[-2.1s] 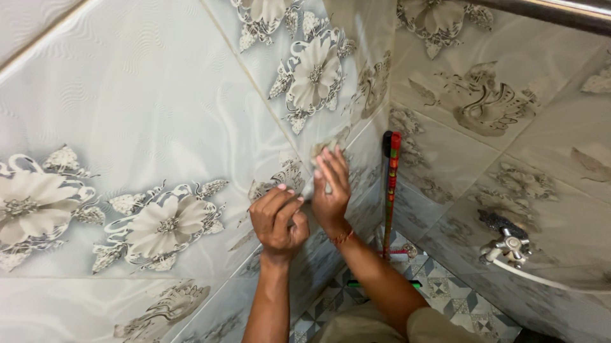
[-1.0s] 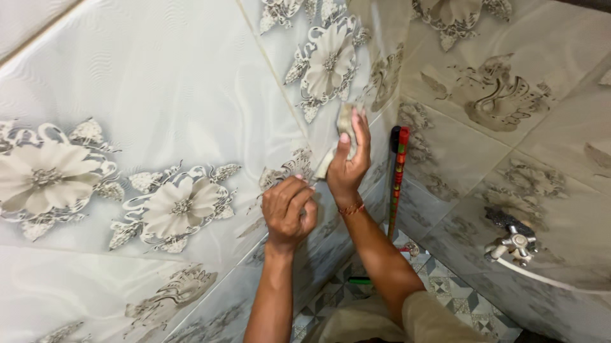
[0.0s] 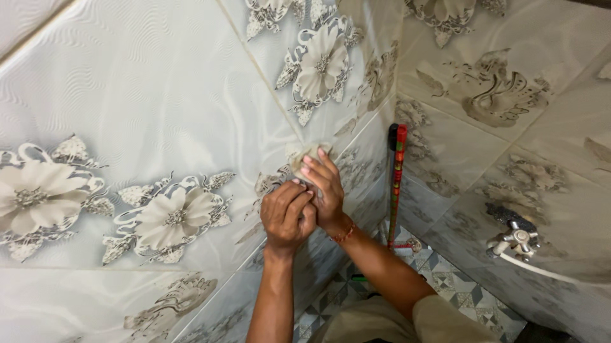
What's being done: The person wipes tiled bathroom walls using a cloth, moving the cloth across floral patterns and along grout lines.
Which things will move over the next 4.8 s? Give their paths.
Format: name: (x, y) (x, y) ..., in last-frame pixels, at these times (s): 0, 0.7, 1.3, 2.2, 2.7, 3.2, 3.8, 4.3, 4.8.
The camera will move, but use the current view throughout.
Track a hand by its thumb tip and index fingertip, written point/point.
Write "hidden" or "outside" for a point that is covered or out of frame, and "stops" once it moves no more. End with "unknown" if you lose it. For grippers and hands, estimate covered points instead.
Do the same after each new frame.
beige cleaning cloth: (305, 164) (311, 163) (330, 144) (325, 150) (330, 131) (322, 142) (298, 178) (280, 158) (291, 162)
left hand: (305, 197)/(309, 194) (304, 193)/(309, 192) (308, 189)/(313, 187) (311, 188)/(315, 186) (311, 190)/(315, 186) (302, 199)/(307, 197) (257, 229)/(263, 228) (237, 232)/(244, 233) (242, 226)/(250, 226)
right hand: (300, 182)/(306, 169) (302, 180)/(310, 171) (333, 149)/(334, 139) (323, 161)/(325, 152) (332, 140)/(333, 128) (326, 148)/(323, 138) (299, 185)/(295, 183) (283, 171)/(276, 165) (284, 176)/(291, 164)

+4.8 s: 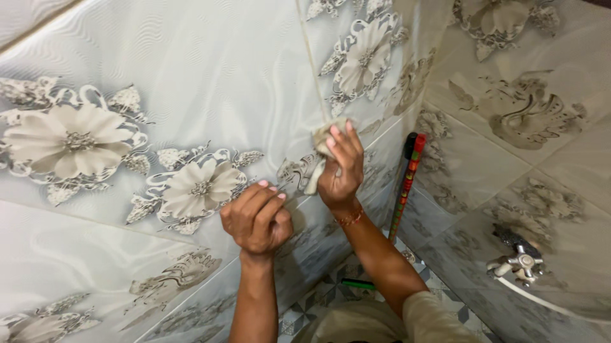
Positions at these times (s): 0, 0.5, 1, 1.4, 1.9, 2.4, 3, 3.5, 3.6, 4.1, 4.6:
beige cleaning cloth: (327, 143) (312, 169) (301, 161) (318, 141) (299, 159) (275, 147) (296, 111) (293, 132) (291, 114) (282, 142) (246, 129)
left hand: (272, 197)/(282, 197) (274, 199)/(283, 199) (274, 203)/(281, 202) (275, 204)/(282, 205) (271, 209)/(278, 207) (271, 209)/(276, 208) (270, 209)/(277, 208) (267, 207)/(275, 208) (268, 207)/(275, 208) stops
right hand: (316, 157)/(328, 144) (308, 178)/(307, 176) (304, 174)/(300, 168) (326, 149)/(320, 137) (293, 166)/(295, 160) (275, 159)/(272, 153) (302, 127)/(296, 110) (294, 140)/(290, 132) (305, 132)/(293, 117) (287, 158)/(266, 154) (247, 156)/(241, 142)

